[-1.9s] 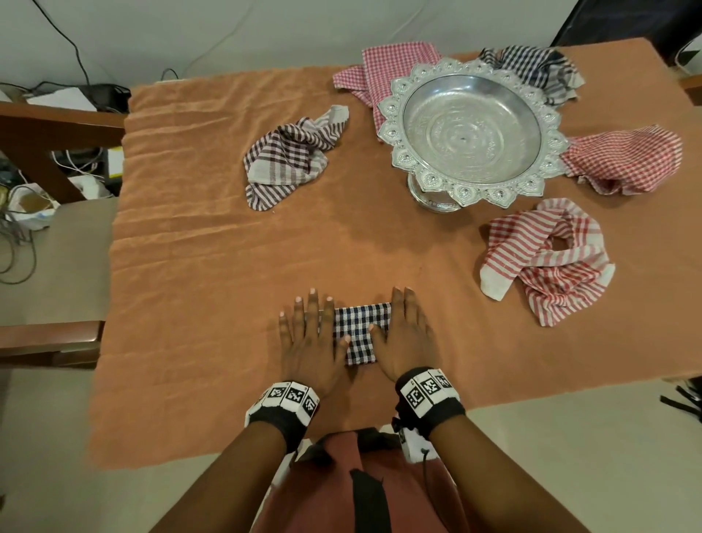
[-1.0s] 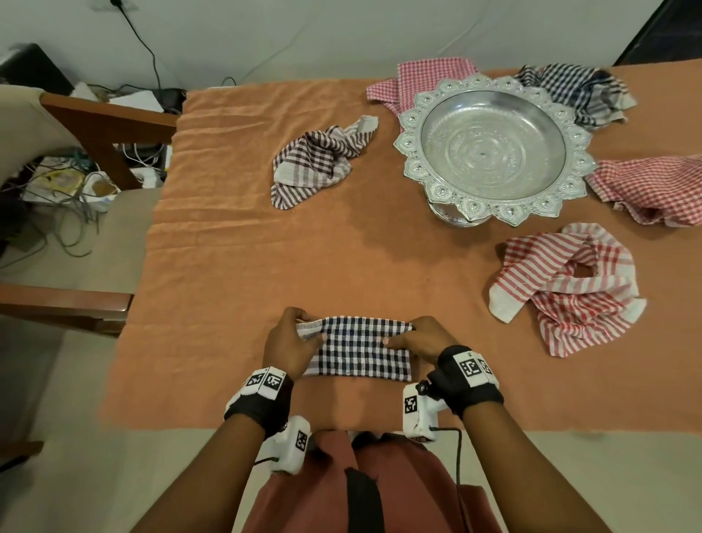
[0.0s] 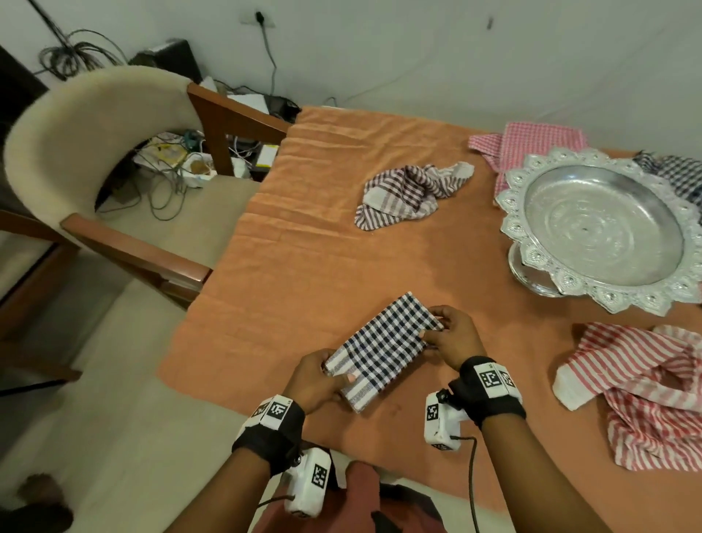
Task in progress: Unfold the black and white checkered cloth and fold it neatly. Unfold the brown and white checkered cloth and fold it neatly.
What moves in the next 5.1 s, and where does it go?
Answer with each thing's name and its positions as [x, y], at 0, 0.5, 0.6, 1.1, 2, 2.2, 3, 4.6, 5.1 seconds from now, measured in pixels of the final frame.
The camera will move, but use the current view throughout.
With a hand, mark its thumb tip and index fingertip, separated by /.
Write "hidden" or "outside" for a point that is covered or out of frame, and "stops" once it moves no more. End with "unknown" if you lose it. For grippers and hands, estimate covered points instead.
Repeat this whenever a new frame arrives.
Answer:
black and white checkered cloth: [384, 349] [315, 272] [307, 256] [279, 197] [266, 183] [275, 188] stops
brown and white checkered cloth: [406, 193] [406, 193] [406, 193] [406, 193] [406, 193] [406, 193] [405, 191] [353, 317] [278, 426]
left hand: [352, 375]/[345, 361] [289, 302]/[283, 292] [281, 281]/[275, 273] [256, 221]/[250, 215] [276, 215]/[279, 214] [319, 213]/[325, 213] [372, 202]/[374, 205] [175, 162]/[169, 170] [21, 244]/[52, 223]
right hand: [420, 331]/[420, 312] [353, 244]/[346, 231] [342, 224]/[337, 211] [307, 167]/[301, 160] [320, 195]/[318, 189] [368, 209]/[366, 204] [396, 213]/[398, 215] [503, 345]/[532, 342] [552, 519]/outside

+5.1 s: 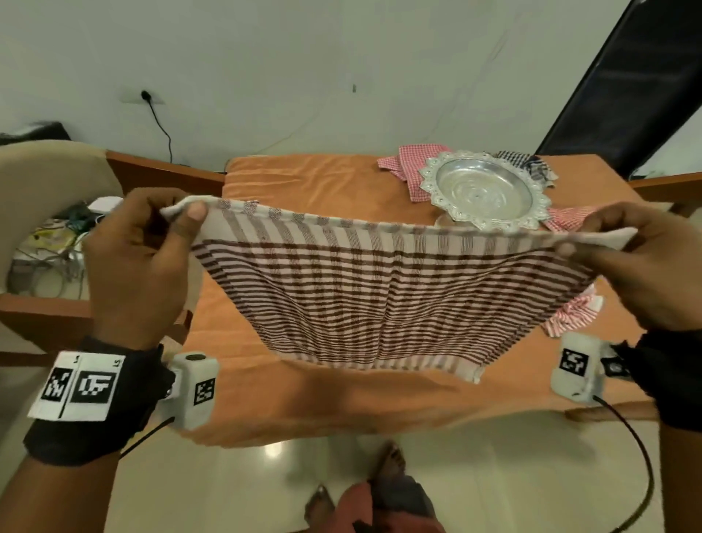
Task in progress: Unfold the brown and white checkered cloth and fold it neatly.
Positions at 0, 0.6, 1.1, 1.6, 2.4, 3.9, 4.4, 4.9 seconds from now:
brown and white checkered cloth: [389, 295] [367, 321] [363, 304] [361, 302] [362, 304] [361, 323] stops
left hand: [197, 205]/[199, 197] [201, 205]/[199, 198] [275, 201]/[268, 207] [282, 269]/[281, 270] [284, 376]/[278, 391] [270, 404]/[266, 415] [305, 378]/[297, 363] [354, 376]/[339, 342]
right hand: [544, 253]/[568, 249] [522, 215]/[526, 225] [444, 208]/[444, 219] [422, 274]/[426, 269] [457, 348]/[462, 370] [464, 393]/[475, 386] [433, 357]/[445, 354] [343, 356]/[351, 338]

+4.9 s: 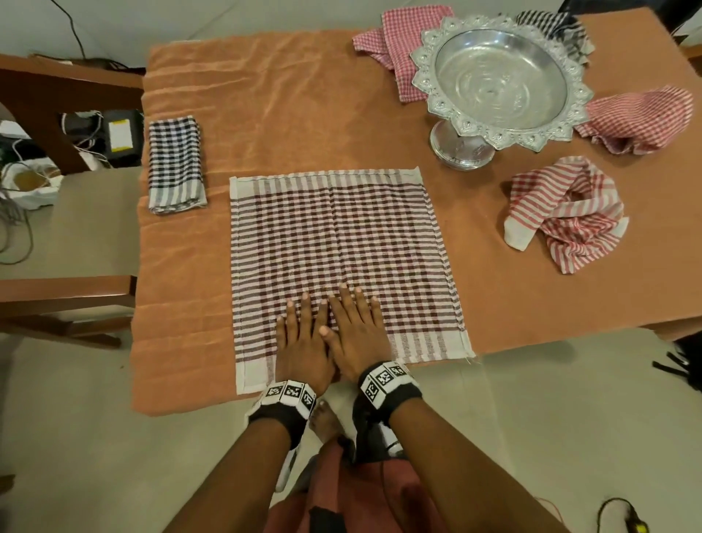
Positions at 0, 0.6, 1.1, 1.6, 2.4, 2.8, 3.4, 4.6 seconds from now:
left hand: [338, 340]/[319, 301] [288, 326]/[271, 304] [302, 306]/[287, 277] [308, 281]/[285, 256] [322, 229]/[306, 204] [300, 220]/[279, 199] [312, 204]/[297, 178] [245, 178]/[249, 176]
right hand: [322, 324]/[332, 295] [408, 312]/[427, 284] [345, 277]/[354, 248] [351, 273]/[364, 241] [339, 227]/[346, 200] [359, 222]/[374, 195] [327, 192]/[339, 172] [408, 176]/[405, 176]

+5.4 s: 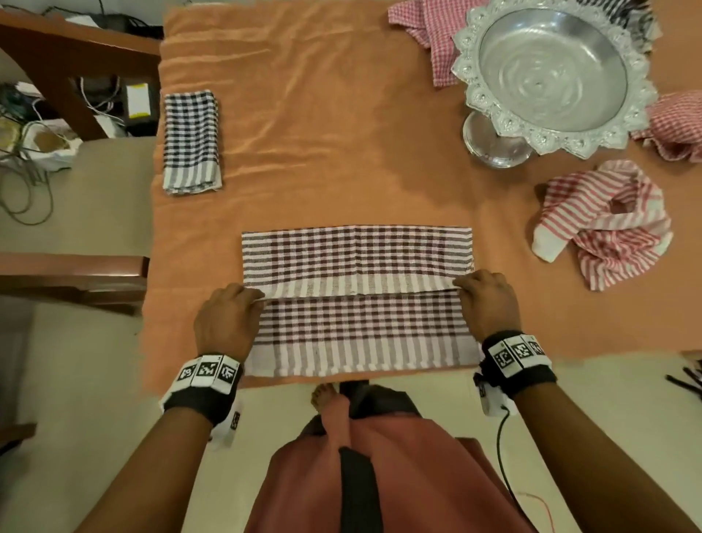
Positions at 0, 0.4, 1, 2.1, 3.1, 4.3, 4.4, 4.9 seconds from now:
brown and white checkered cloth: [360, 297] [358, 310] [360, 314] stops
left hand: [256, 308]/[256, 304] [247, 364]/[254, 353] [245, 393]/[254, 379] [313, 382]/[317, 373] [332, 363]/[330, 348] [311, 286]/[284, 253] [309, 285]/[283, 253] [334, 346]/[324, 310]
right hand: [466, 298]/[458, 289] [474, 341]/[469, 331] [478, 370]/[475, 360] [386, 356]/[386, 353] [359, 351]/[370, 325] [432, 282]/[451, 252] [430, 282]/[452, 252] [327, 340]/[341, 304]

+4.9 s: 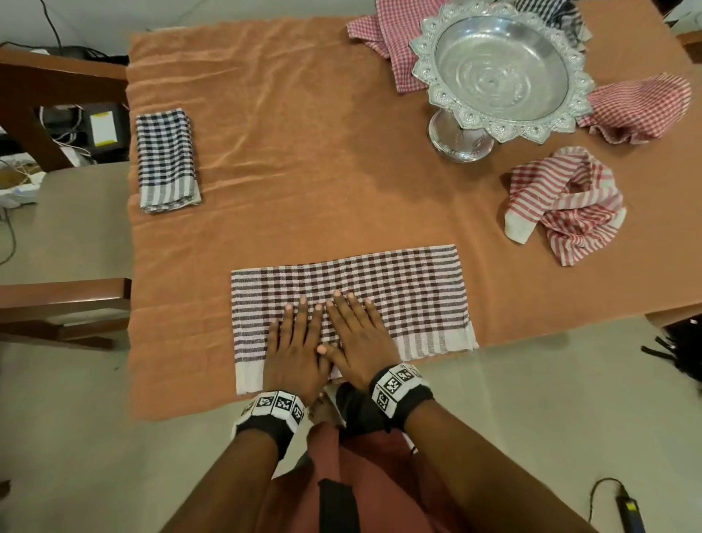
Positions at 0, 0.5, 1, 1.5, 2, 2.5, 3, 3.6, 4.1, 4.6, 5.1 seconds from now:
brown and white checkered cloth: [351, 313] [351, 313] [357, 315] [368, 315] [376, 311] [376, 311] [399, 309] [423, 313] [410, 308] [352, 266] [320, 266]
left hand: [328, 347]/[315, 313] [300, 346]/[270, 310] [250, 358]/[238, 338] [266, 303]/[307, 326] [296, 311]/[310, 320] [293, 266]/[300, 259] [385, 239]/[401, 232] [455, 246]/[468, 232] [389, 261]/[377, 248] [305, 274]/[296, 280] [272, 263]/[269, 247]
right hand: [322, 340]/[331, 306] [411, 324]/[430, 291] [324, 338]/[323, 328] [299, 319]/[298, 317] [322, 359]/[332, 333] [337, 353]/[329, 340] [423, 339]/[418, 331] [477, 338]/[477, 332] [454, 327]/[462, 334] [407, 242]/[408, 233] [358, 241]/[371, 223]

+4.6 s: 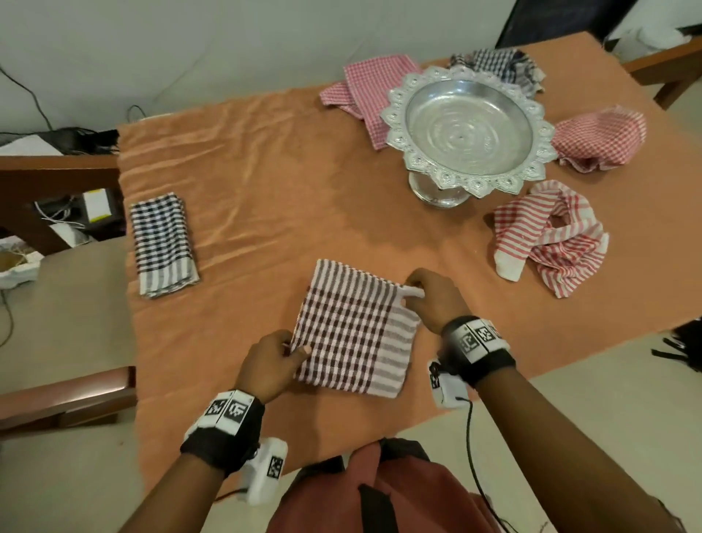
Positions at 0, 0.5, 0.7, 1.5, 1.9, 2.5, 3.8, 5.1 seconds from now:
brown and white checkered cloth: [354, 329] [323, 330] [319, 331] [319, 331] [319, 331] [319, 331] [331, 336] [333, 330]
left hand: [309, 344]/[301, 351] [276, 337]/[271, 319] [307, 309]/[296, 278] [319, 315]/[282, 275] [308, 319]/[291, 281] [324, 367]/[304, 322] [303, 295]/[309, 278] [296, 381]/[308, 362]
right hand: [405, 299]/[405, 290] [357, 301]/[368, 280] [304, 291]/[314, 268] [327, 301]/[342, 273] [305, 310]/[318, 277] [343, 361]/[363, 325] [341, 282]/[339, 280] [392, 356]/[376, 341]

